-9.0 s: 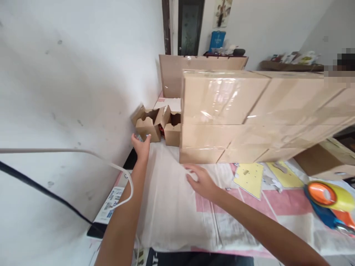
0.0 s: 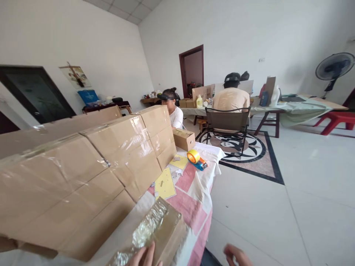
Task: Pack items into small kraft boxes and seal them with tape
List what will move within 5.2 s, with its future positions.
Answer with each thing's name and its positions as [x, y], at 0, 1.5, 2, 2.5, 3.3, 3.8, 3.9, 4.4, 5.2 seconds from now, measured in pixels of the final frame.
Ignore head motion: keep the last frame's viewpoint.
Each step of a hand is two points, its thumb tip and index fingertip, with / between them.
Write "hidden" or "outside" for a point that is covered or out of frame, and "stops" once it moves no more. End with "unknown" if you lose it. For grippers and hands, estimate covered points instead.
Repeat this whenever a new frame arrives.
tape dispenser with yellow roll: [196, 160] [196, 160] [195, 163] [209, 206] [206, 204] [248, 261] outside [228, 193] [187, 171]

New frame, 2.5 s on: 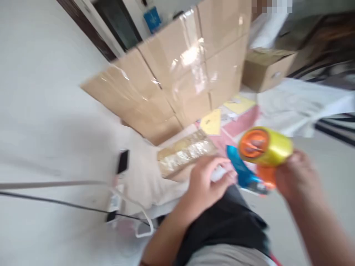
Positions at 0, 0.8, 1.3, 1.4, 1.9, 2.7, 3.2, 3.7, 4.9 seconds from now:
small kraft box: [186, 155] [186, 155] [186, 155] [186, 155] [186, 155] [186, 155] [186, 155] [184, 151] [177, 157]
tape dispenser with yellow roll: [260, 157] [256, 155] [283, 221] [300, 238] [309, 160] [246, 114] stops
left hand: [233, 167]/[232, 160] [268, 189]/[256, 189] [263, 236]/[266, 242] unknown
right hand: [287, 150]/[275, 143] [294, 162]/[268, 158] outside/[324, 241] outside outside/[343, 149] [245, 140]/[246, 129] [228, 171]/[226, 174] [190, 133]/[189, 126] [203, 118]/[206, 123]

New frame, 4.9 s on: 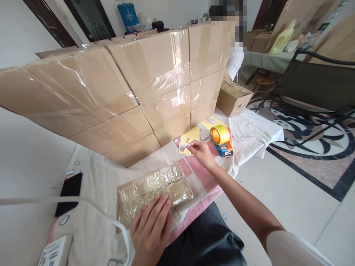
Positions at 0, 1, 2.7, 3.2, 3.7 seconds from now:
small kraft box: [155, 195] [155, 196] [164, 192] [298, 137] [254, 117]
right hand: [185, 145]/[188, 150] [204, 175]/[202, 178] [195, 217]/[190, 163] [293, 158]/[352, 147] [257, 127]/[279, 119]

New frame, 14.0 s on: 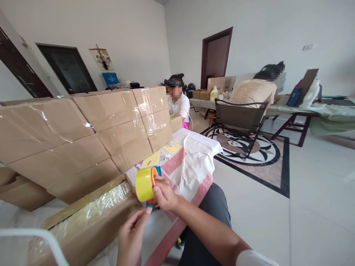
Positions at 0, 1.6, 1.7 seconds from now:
tape dispenser with yellow roll: [149, 186] [175, 166] [175, 165]
left hand: [152, 209]/[150, 209] [155, 215]/[155, 219] [154, 214]/[154, 216]
right hand: [154, 187]/[157, 193] [172, 153]/[174, 160] [173, 154]/[176, 159]

